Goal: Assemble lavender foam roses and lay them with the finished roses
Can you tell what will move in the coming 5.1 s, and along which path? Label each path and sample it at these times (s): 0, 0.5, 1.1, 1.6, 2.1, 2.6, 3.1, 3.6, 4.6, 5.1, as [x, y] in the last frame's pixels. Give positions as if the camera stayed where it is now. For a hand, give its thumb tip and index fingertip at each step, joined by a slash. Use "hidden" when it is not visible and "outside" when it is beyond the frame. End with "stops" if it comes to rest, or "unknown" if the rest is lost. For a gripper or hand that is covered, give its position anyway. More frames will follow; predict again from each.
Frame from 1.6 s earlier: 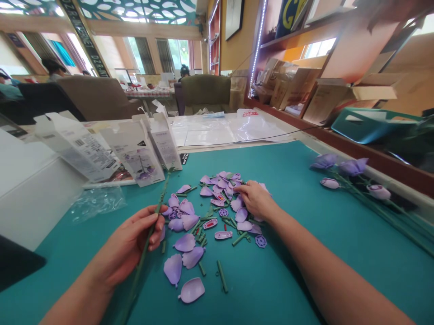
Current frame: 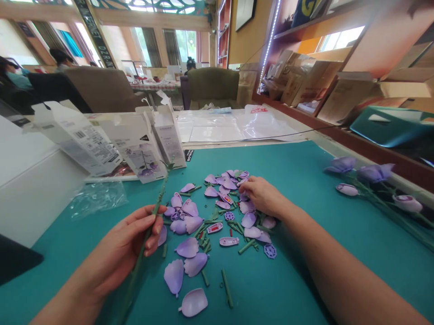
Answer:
long green flower stem: [146, 241] [145, 241] [144, 242] [143, 245] [143, 245] [142, 244] [141, 248] [141, 249] [176, 241] [178, 243]
left hand: [165, 217]/[164, 213] [164, 218]/[164, 212] [163, 217]/[166, 213] [163, 217]/[165, 213] [162, 216]/[165, 212] [162, 217]/[165, 213] [160, 218]/[164, 214] [161, 217]/[165, 215] [180, 244]/[188, 223] [183, 246]/[190, 222]
right hand: [247, 190]/[239, 194] [244, 192]/[233, 192] [242, 198]/[237, 202] [243, 196]/[232, 198] [242, 197]/[241, 201] [248, 196]/[243, 200] [229, 196]/[223, 196] [220, 199]/[222, 200] [190, 234]/[196, 232] [188, 234]/[197, 239]

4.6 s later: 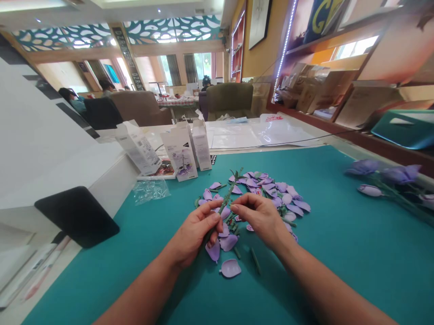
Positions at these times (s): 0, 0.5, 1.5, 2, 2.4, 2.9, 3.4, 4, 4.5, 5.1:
long green flower stem: [218, 215] [221, 215] [221, 212] [226, 210] [219, 208] [217, 206] [217, 206] [218, 206] [219, 208] [216, 204]
right hand: [230, 208]/[233, 210] [228, 208]/[234, 215] [228, 208]/[229, 212] [228, 207]/[230, 212] [258, 193]/[254, 194] [269, 200]/[267, 200] [262, 199]/[259, 197] [263, 200]/[260, 201] [264, 203]/[259, 205] [242, 205]/[240, 204]

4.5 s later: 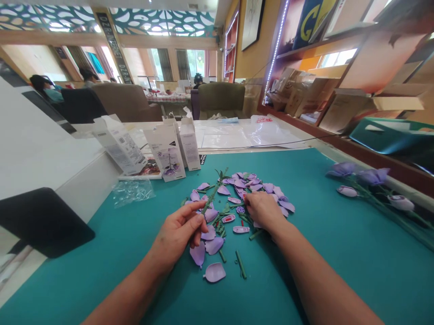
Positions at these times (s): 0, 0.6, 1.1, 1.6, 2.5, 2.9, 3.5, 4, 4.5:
long green flower stem: [204, 210] [201, 207] [208, 203] [216, 206] stops
left hand: [207, 214]/[207, 204] [204, 211]/[205, 206] [209, 209]/[210, 209] [215, 206]/[217, 214] [214, 209]/[218, 214] [220, 218]/[214, 220] [219, 219]/[214, 224] [218, 217]/[213, 225] [215, 213]/[212, 221]
right hand: [251, 204]/[247, 206] [228, 207]/[227, 206] [222, 212]/[219, 210] [222, 211]/[223, 209] [221, 215]/[222, 214] [220, 214]/[223, 214] [222, 213]/[228, 209] [222, 213]/[225, 207] [222, 210]/[221, 208]

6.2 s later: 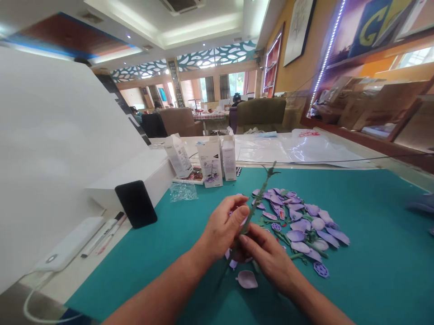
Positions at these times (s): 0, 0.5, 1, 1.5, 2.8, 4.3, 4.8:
left hand: [244, 206]/[245, 203] [145, 198]/[101, 194] [152, 199]/[113, 196] unknown
right hand: [238, 235]/[237, 243] [245, 232]/[240, 236] [247, 231]/[242, 235] [248, 231]/[242, 235] [246, 232]/[241, 235] stops

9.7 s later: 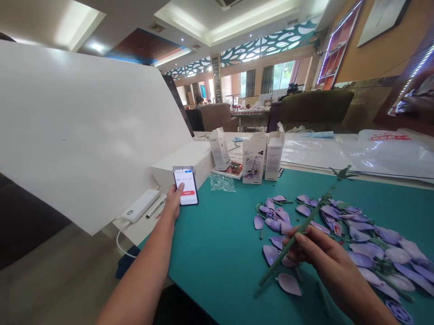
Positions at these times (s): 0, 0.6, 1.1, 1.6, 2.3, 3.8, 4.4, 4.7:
long green flower stem: [302, 227] [302, 228] [301, 228] [301, 229] [293, 231] [265, 219] stops
left hand: [184, 182]/[184, 184] [173, 182]/[181, 182] [177, 182]/[179, 184] [175, 182]/[175, 185] [288, 193]/[293, 199] [278, 191]/[278, 201] stops
right hand: [296, 232]/[287, 235] [295, 233]/[285, 235] [295, 233]/[285, 235] [296, 233]/[286, 234] [289, 234]/[286, 244] [363, 240]/[348, 238] [402, 258]/[386, 254] [320, 240]/[312, 240]

